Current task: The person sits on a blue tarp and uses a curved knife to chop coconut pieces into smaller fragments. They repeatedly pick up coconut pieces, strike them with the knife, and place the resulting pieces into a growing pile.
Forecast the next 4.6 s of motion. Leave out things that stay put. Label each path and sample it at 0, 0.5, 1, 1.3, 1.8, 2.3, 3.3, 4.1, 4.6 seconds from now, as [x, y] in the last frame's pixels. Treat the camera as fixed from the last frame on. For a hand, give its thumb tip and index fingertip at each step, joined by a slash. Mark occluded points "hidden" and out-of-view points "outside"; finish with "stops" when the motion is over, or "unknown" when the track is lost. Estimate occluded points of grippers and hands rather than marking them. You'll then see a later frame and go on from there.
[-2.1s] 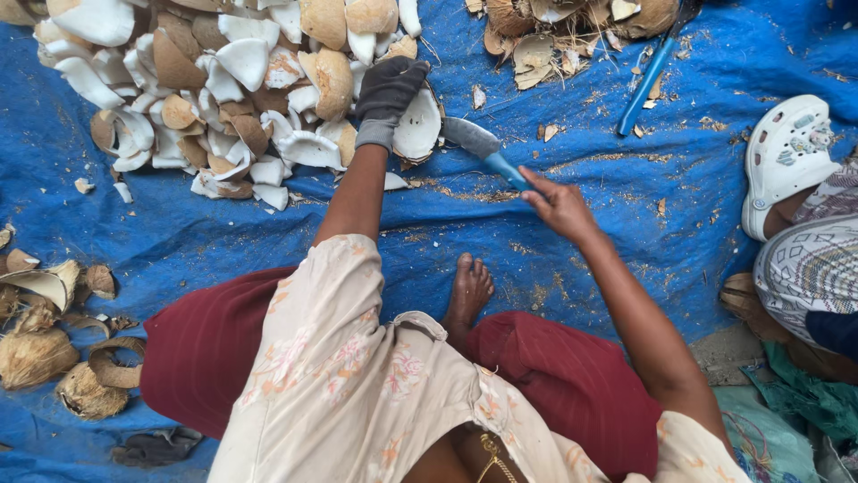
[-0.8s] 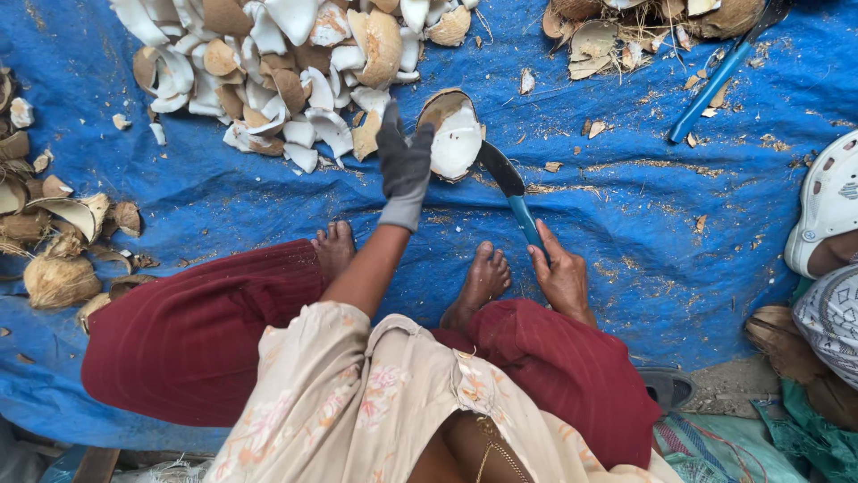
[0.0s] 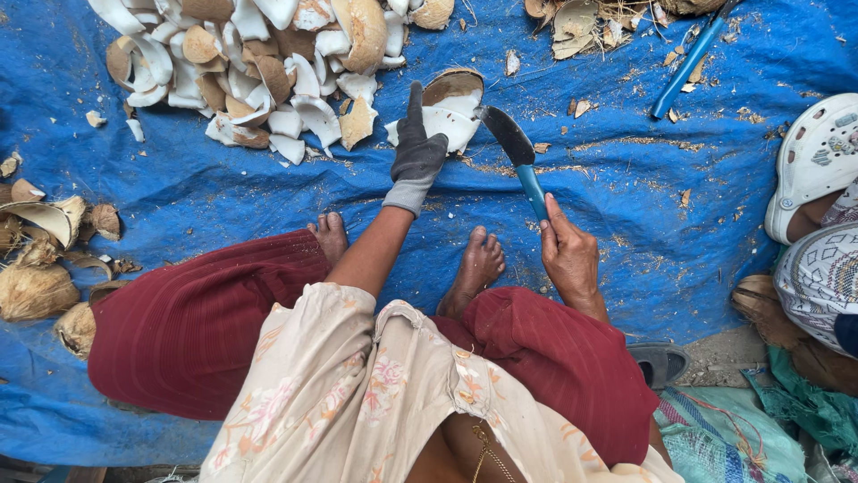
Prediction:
curved knife with blue handle: [523, 164] [523, 163] [525, 162] [524, 165] [521, 166] [522, 164] [533, 154] [545, 152] [531, 140]
half coconut shell: [453, 97] [455, 94] [454, 88] [453, 87] [456, 87] [460, 86] [477, 90] [480, 88] [459, 73]
large white coconut flesh piece: [449, 125] [452, 123] [453, 117] [451, 115] [453, 118] [457, 118] [467, 118] [471, 112] [442, 100]
left hand: [438, 142]/[411, 81] [441, 139]/[411, 81] [442, 134]/[412, 75] [442, 134]/[410, 77] [443, 134]/[413, 76] [448, 135]/[418, 76] [445, 118]/[446, 69] [443, 118]/[446, 65] [426, 105]/[423, 58]
right hand: [544, 223]/[549, 196] [542, 222]/[548, 195] [542, 222]/[548, 194] [542, 223]/[547, 196] [538, 224]/[544, 197] [537, 220]/[544, 192] [557, 200]/[558, 174] [577, 205]/[572, 176] [553, 178]/[554, 151]

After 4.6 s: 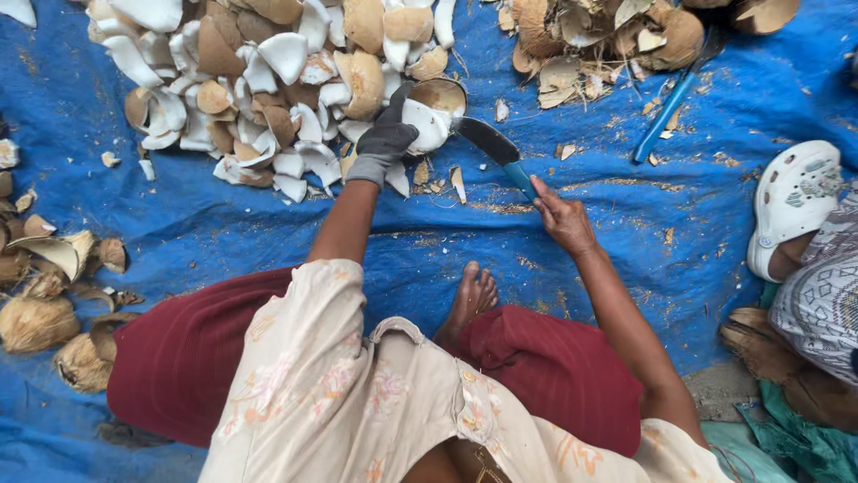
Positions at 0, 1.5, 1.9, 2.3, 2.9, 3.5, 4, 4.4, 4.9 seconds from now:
curved knife with blue handle: [511, 164] [483, 138] [487, 138] [487, 139] [486, 151] [489, 148] [496, 144] [495, 147] [478, 153]
large white coconut flesh piece: [424, 126] hidden [351, 141] [337, 162] [132, 169] [78, 187] stops
flat tan-backed coconut piece: [344, 151] [344, 151] [344, 151] [344, 151] [344, 151] [344, 151] [369, 137] [361, 124] [63, 194]
right hand: [533, 200]/[532, 175] [517, 179]/[522, 169] [517, 182]/[523, 171] [524, 179]/[527, 168] [505, 206]/[518, 176] [507, 205]/[522, 179] [514, 204]/[529, 181] [512, 203]/[525, 180] [496, 207]/[511, 184]

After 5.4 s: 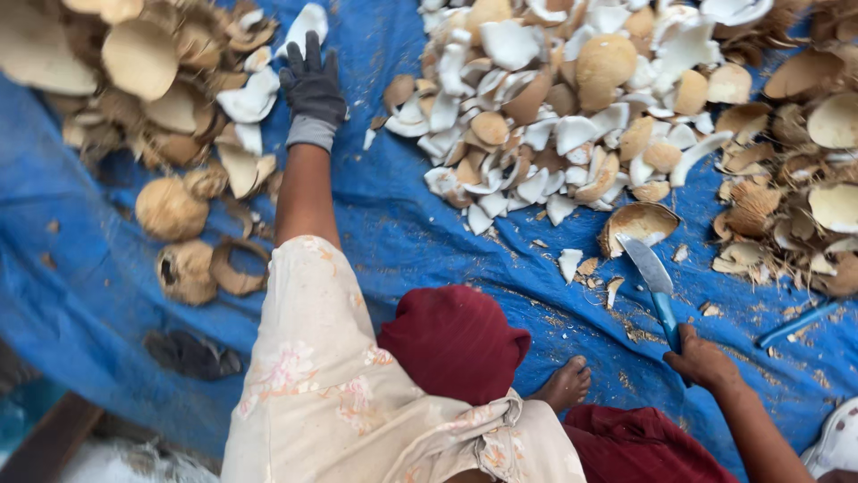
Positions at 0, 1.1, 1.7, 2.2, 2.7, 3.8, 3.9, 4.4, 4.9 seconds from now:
curved knife with blue handle: [660, 293] [713, 293] [718, 302] [718, 302] [718, 302] [690, 307] [695, 307] [675, 315] [687, 320]
small white coconut fragment: [570, 264] [570, 264] [603, 274] [602, 256] [577, 228] hidden hidden hidden hidden
rounded tan coconut piece: hidden [605, 171] [605, 171] [605, 171] [605, 171] [607, 156] [610, 168] [630, 255] [632, 237]
left hand: [329, 84]/[326, 49] [536, 203]/[566, 177] [588, 291]/[614, 287] [605, 264]/[613, 258] [596, 235]/[602, 222] [623, 181]/[643, 147] [620, 194]/[638, 165] [632, 263]/[638, 237] [631, 251]/[621, 236]
right hand: [662, 353]/[680, 330] [671, 327]/[703, 312] [643, 304]/[643, 290] [654, 247]/[666, 237] unknown

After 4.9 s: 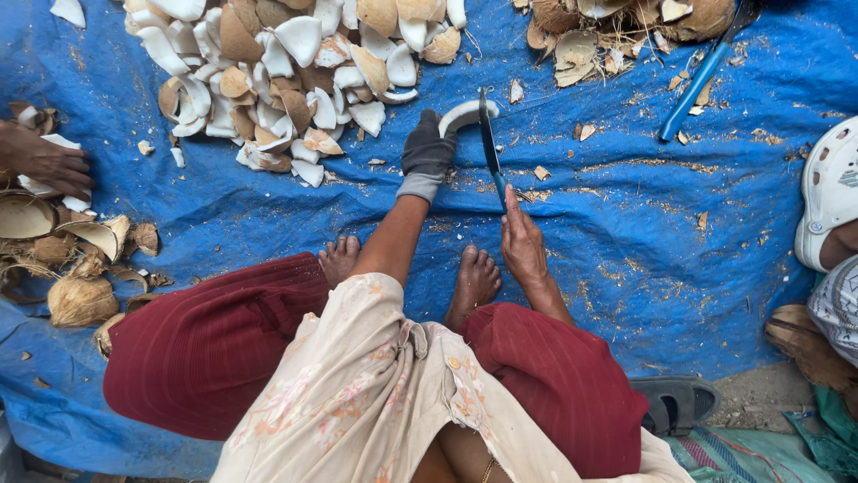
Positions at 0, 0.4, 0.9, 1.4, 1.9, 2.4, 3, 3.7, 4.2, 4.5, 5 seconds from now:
curved knife with blue handle: [496, 168] [477, 156] [504, 152] [413, 120] [473, 161] [481, 157] [485, 161] [494, 158] [489, 154] [491, 127] [486, 157]
rounded tan coconut piece: [466, 113] [467, 119] [395, 112] hidden hidden hidden hidden hidden hidden hidden hidden
curved coconut flesh chunk: hidden hidden hidden hidden hidden hidden hidden [460, 117] [448, 132] [455, 133] [429, 132]
left hand: [452, 128]/[437, 120] [450, 138]/[435, 123] [387, 124]/[364, 100] [258, 115]/[245, 100] [259, 87]/[248, 84] outside outside [460, 134]/[436, 99] [431, 147]/[422, 126] [433, 154]/[424, 130] [428, 149]/[416, 129]
right hand: [505, 215]/[511, 181] [493, 201]/[490, 167] [502, 200]/[517, 168] [437, 167]/[436, 128] [481, 205]/[492, 170] [485, 201]/[498, 168] [489, 205]/[502, 174] [493, 205]/[510, 173] [495, 200]/[508, 165] [490, 187]/[501, 155] [495, 199]/[503, 168]

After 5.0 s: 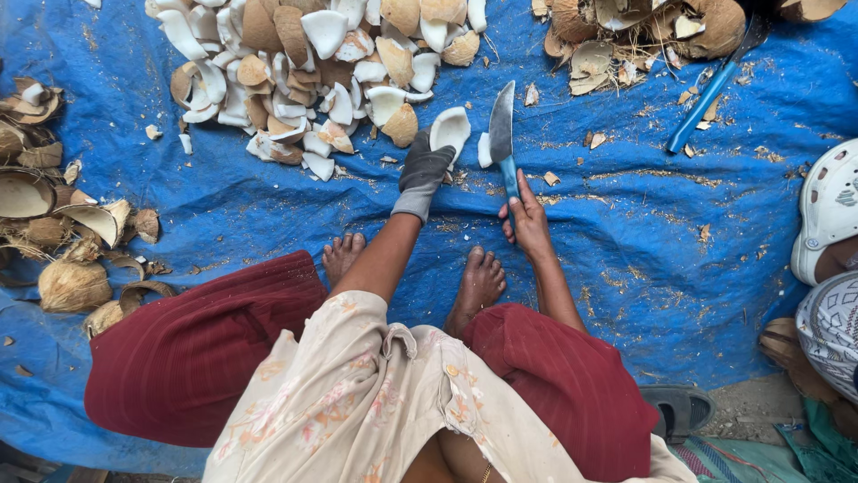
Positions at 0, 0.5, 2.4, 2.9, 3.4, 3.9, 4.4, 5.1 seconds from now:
curved knife with blue handle: [505, 158] [504, 126] [559, 166] [559, 165] [563, 163] [557, 168] [402, 55] [401, 85]
white coconut chunk: hidden hidden hidden hidden hidden outside [319, 36] [318, 39]
right hand: [511, 200]/[520, 171] [505, 192]/[510, 162] [551, 202]/[568, 181] [555, 199]/[571, 180] [558, 197]/[575, 179] [546, 207]/[566, 183] [443, 126]/[436, 84] [425, 129]/[423, 92]

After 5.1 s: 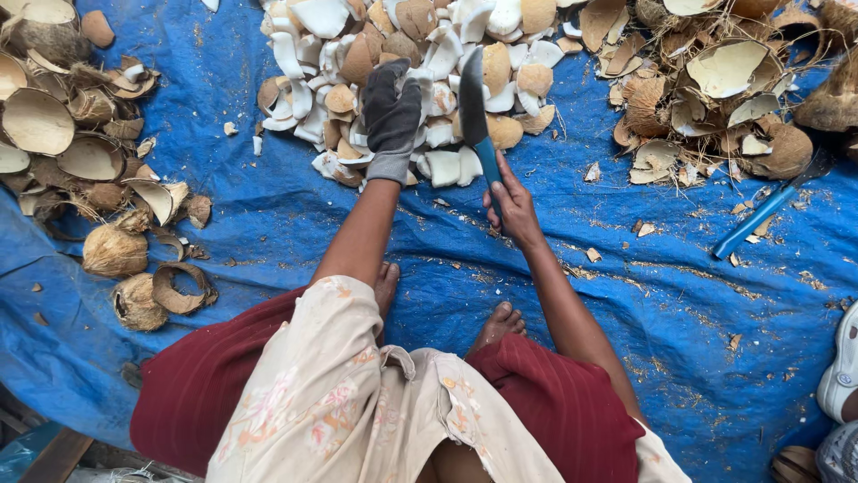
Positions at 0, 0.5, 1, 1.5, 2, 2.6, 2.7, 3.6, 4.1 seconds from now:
curved knife with blue handle: [481, 141] [541, 205] [536, 205] [499, 166] [454, 130] [514, 144] [527, 146] [617, 217] [558, 193]
arched white coconut slice: hidden hidden hidden [430, 57] [419, 80] hidden hidden hidden hidden
right hand: [494, 184]/[499, 151] [538, 243]/[552, 219] [534, 241]/[547, 218] [516, 216]/[523, 180] [477, 181]/[476, 147] [521, 195]/[529, 162] [530, 197]/[540, 165] [617, 266]/[634, 233] [566, 237]/[578, 205]

